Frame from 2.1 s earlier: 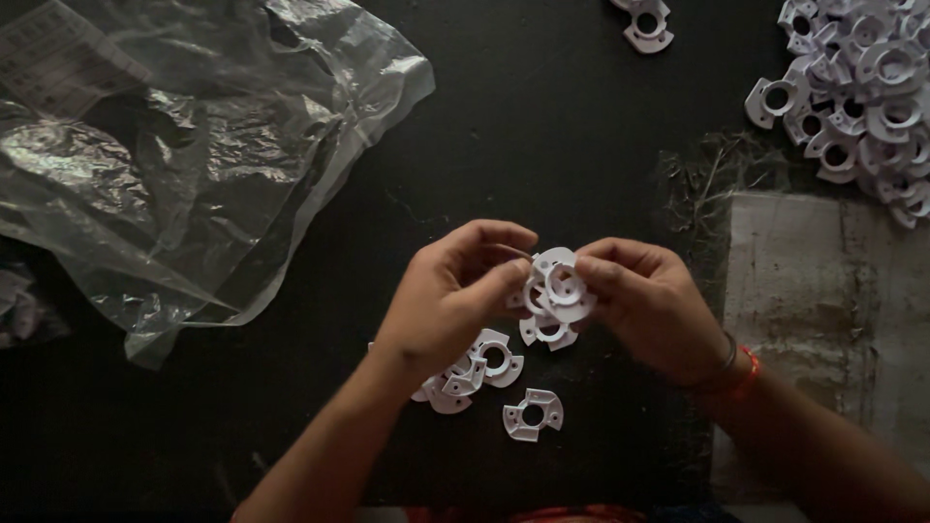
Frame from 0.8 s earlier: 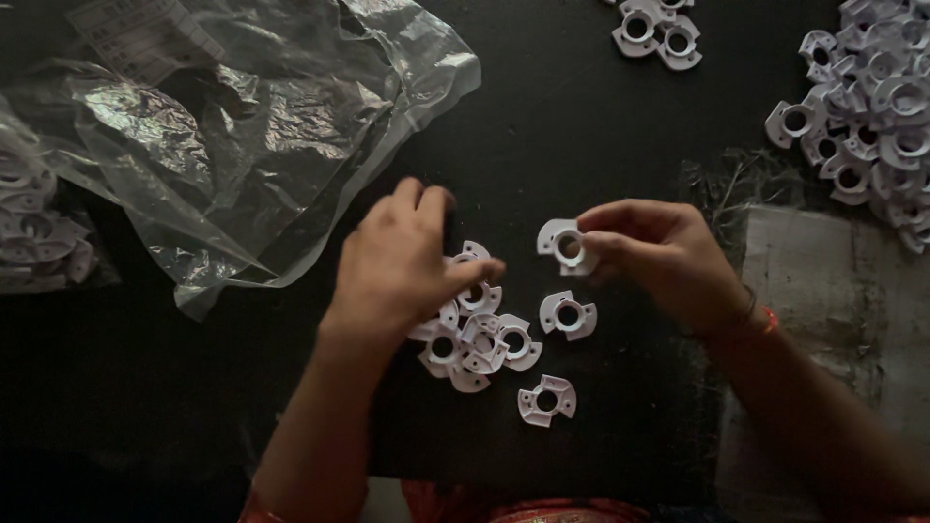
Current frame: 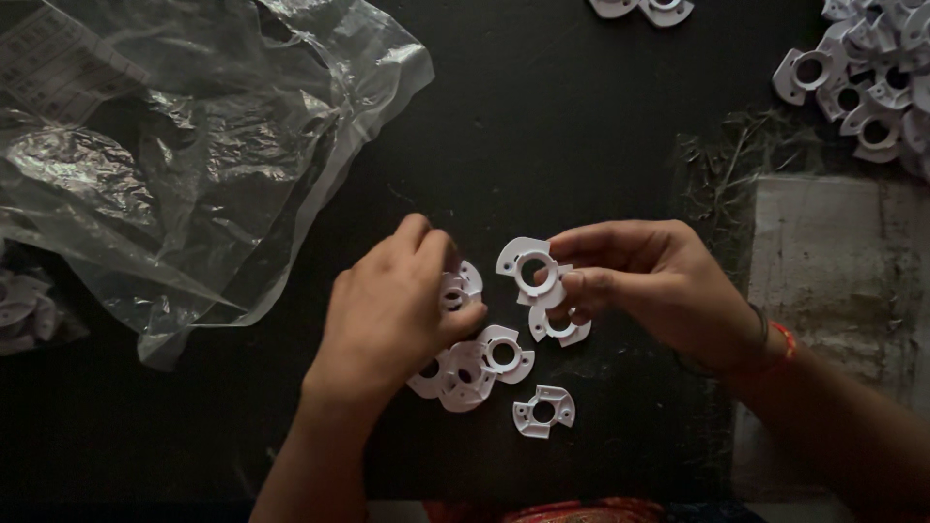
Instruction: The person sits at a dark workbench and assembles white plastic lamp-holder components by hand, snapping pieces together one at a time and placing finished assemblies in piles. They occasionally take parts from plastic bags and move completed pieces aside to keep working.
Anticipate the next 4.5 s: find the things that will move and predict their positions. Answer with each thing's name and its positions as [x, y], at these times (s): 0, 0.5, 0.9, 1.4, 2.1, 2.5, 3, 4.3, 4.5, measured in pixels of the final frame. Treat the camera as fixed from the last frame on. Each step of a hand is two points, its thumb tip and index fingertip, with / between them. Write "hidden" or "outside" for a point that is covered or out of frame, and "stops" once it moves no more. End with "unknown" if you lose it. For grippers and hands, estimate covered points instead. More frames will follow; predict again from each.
white plastic lamp-holder piece: [533, 272] [541, 253] [548, 241] hidden hidden hidden hidden hidden hidden
white plastic lamp-holder piece: [456, 293] [495, 259] [519, 261] hidden hidden hidden hidden hidden hidden
white plastic lamp-holder piece: [559, 320] [559, 320] [559, 320] [559, 320] [560, 314] [570, 311] [556, 297] hidden hidden
white plastic lamp-holder piece: hidden hidden hidden [413, 323] [426, 282] [505, 297] [527, 311] hidden hidden
white plastic lamp-holder piece: [503, 353] [503, 353] [503, 353] [503, 353] [503, 353] [503, 353] [503, 353] [548, 345] [574, 312]
white plastic lamp-holder piece: [427, 370] [427, 370] [427, 370] [427, 370] [427, 370] hidden hidden [443, 308] [447, 314]
left hand: [474, 319]/[445, 264] [484, 241]/[487, 210] [499, 254]/[496, 173] [381, 225]/[373, 202] [433, 307]/[419, 284] [477, 297]/[471, 267] [502, 316]/[490, 261] [459, 310]/[432, 273] [466, 309]/[436, 288]
right hand: [582, 272]/[554, 248] [578, 258]/[554, 238] [576, 242]/[564, 230] unknown

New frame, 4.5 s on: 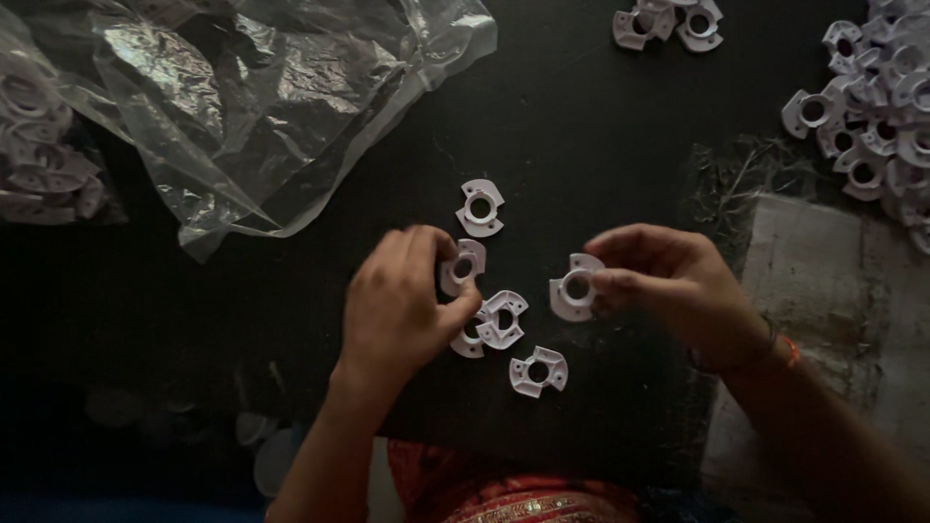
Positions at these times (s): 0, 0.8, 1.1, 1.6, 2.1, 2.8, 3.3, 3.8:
white plastic lamp-holder piece: [462, 267] [546, 298] hidden hidden hidden hidden hidden hidden
white plastic lamp-holder piece: [501, 320] [501, 320] [501, 320] [501, 320] [501, 320] [573, 286] [653, 117] hidden
white plastic lamp-holder piece: [471, 333] [471, 333] [471, 333] [471, 327] [491, 311] [492, 296] [611, 140] hidden
left hand: [472, 282]/[447, 257] [541, 289]/[542, 206] [455, 257]/[458, 214] [482, 359]/[455, 311] [476, 321]/[470, 294] [459, 304]/[464, 268] [484, 263]/[476, 241] [472, 240]/[454, 195]
right hand: [601, 273]/[585, 255] [578, 276]/[562, 264] [713, 44]/[721, 20] [530, 318]/[516, 264] [515, 297]/[506, 260] [592, 286]/[573, 255] [648, 122]/[633, 134] [598, 331]/[564, 283]

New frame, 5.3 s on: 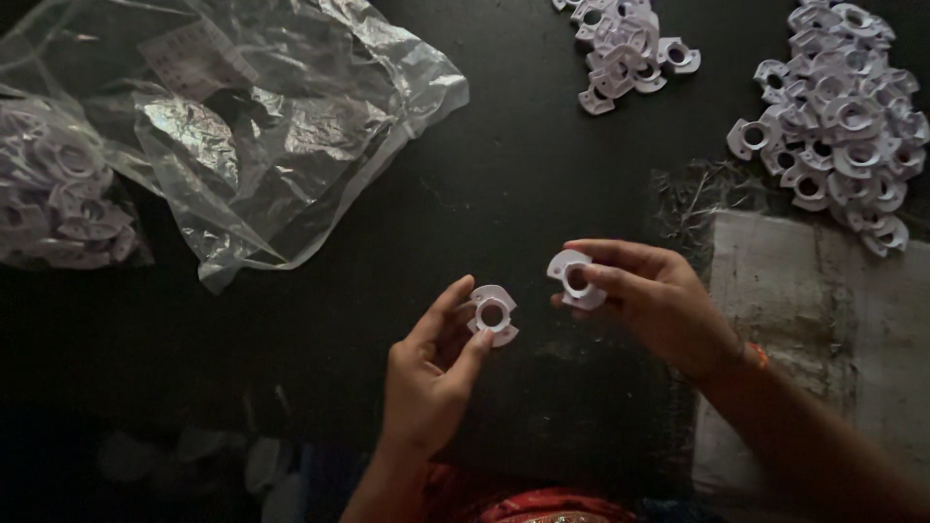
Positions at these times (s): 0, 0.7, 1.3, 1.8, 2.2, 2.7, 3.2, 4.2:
large empty clear plastic bag: [250, 123] [250, 123] [250, 123] outside outside stops
small clear bag of white parts: [61, 186] [61, 186] [61, 186] [54, 163] [225, 148] [319, 169] [346, 208] [341, 163]
white plastic lamp-holder piece: [491, 314] [542, 244] hidden hidden hidden hidden hidden hidden
white plastic lamp-holder piece: [577, 279] [557, 227] hidden hidden hidden hidden hidden hidden
left hand: [483, 333]/[468, 278] [519, 300]/[497, 231] [194, 177]/[182, 173] [24, 144]/outside [235, 170]/[201, 168] [335, 191]/[323, 183] [265, 235]/[254, 237] [310, 247]/[287, 202]
right hand: [594, 269]/[569, 251] [579, 229]/[569, 217] [545, 158]/[533, 130] [288, 134]/[261, 70] [304, 194]/[277, 178] [359, 198]/[329, 158] [386, 203]/[411, 191] [400, 117]/[388, 90]

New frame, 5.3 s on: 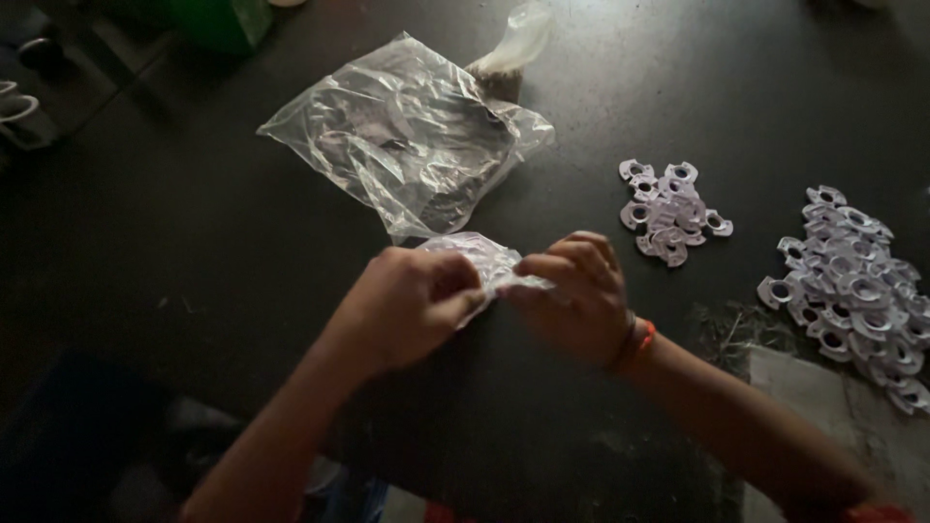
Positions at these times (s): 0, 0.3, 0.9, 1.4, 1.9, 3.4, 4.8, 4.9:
small clear bag of white parts: [468, 269] [458, 290] [461, 323] [478, 328] [463, 311] [407, 305] [327, 277] [327, 277]
handful of white plastic lamp-holder pieces: hidden hidden hidden hidden hidden [381, 300] [565, 361] [565, 361]
left hand: [478, 296]/[475, 287] [461, 297]/[455, 290] [493, 368]/[492, 348] [488, 325]/[494, 310] [441, 259]/[445, 251] [334, 266]/[336, 275] [529, 319]/[521, 303] [538, 333]/[524, 302]
right hand: [498, 294]/[506, 285] [493, 298]/[504, 292] [551, 369]/[545, 360] [552, 387]/[549, 377] [540, 380]/[542, 371] [407, 369]/[370, 326] [660, 388]/[651, 362] [631, 405]/[634, 370]

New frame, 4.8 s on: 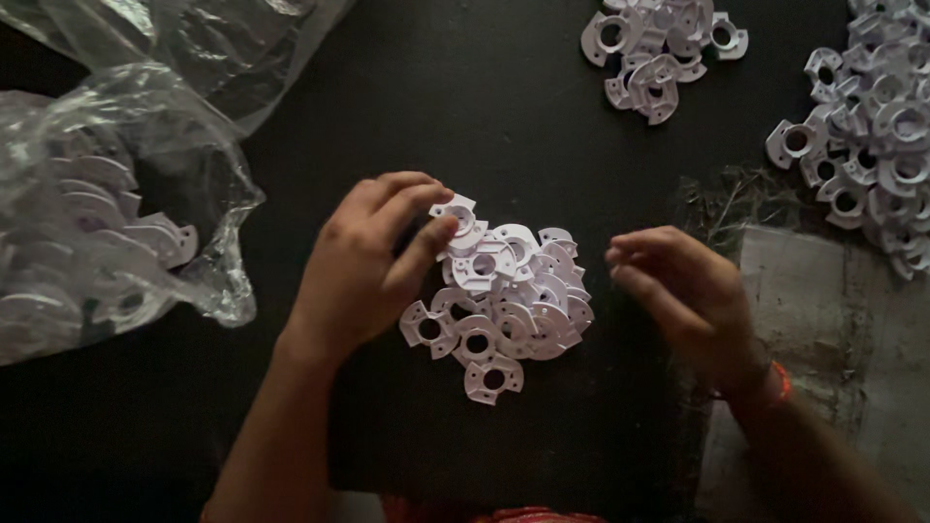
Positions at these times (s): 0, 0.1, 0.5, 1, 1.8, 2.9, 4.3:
white plastic lamp-holder piece: hidden hidden hidden [486, 265] [548, 319] hidden hidden
left hand: [454, 226]/[442, 198] [470, 239]/[446, 194] [474, 255]/[464, 206] [462, 246]/[478, 212] [500, 301]/[534, 252] [505, 296]/[488, 251] [407, 191]/[410, 168]
right hand: [625, 280]/[615, 247] [590, 307]/[594, 261] [543, 338]/[559, 284] [589, 304]/[588, 309] [611, 310]/[599, 319] [605, 184]/[610, 143] outside

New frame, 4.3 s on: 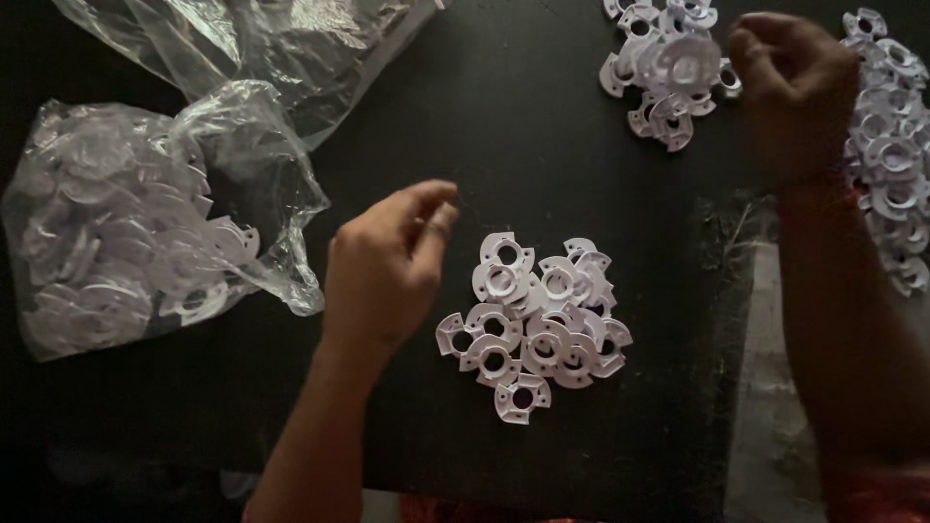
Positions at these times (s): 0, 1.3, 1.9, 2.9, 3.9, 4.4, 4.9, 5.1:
white plastic lamp-holder piece: hidden hidden hidden [597, 287] [615, 235] hidden hidden hidden
white plastic lamp-holder piece: hidden hidden hidden [582, 321] [576, 279] [514, 230] [513, 227] [525, 235]
left hand: [449, 208]/[450, 188] [519, 263]/[528, 239] [522, 279]/[500, 239] [560, 340]/[564, 280] [567, 273]/[564, 225] [505, 227]/[498, 195] [500, 227]/[499, 194] [512, 242]/[509, 199]
right hand: [747, 45]/[737, 34] [603, 248]/[588, 251] [577, 279]/[590, 233] [609, 273]/[601, 276] [619, 243]/[604, 242] unknown

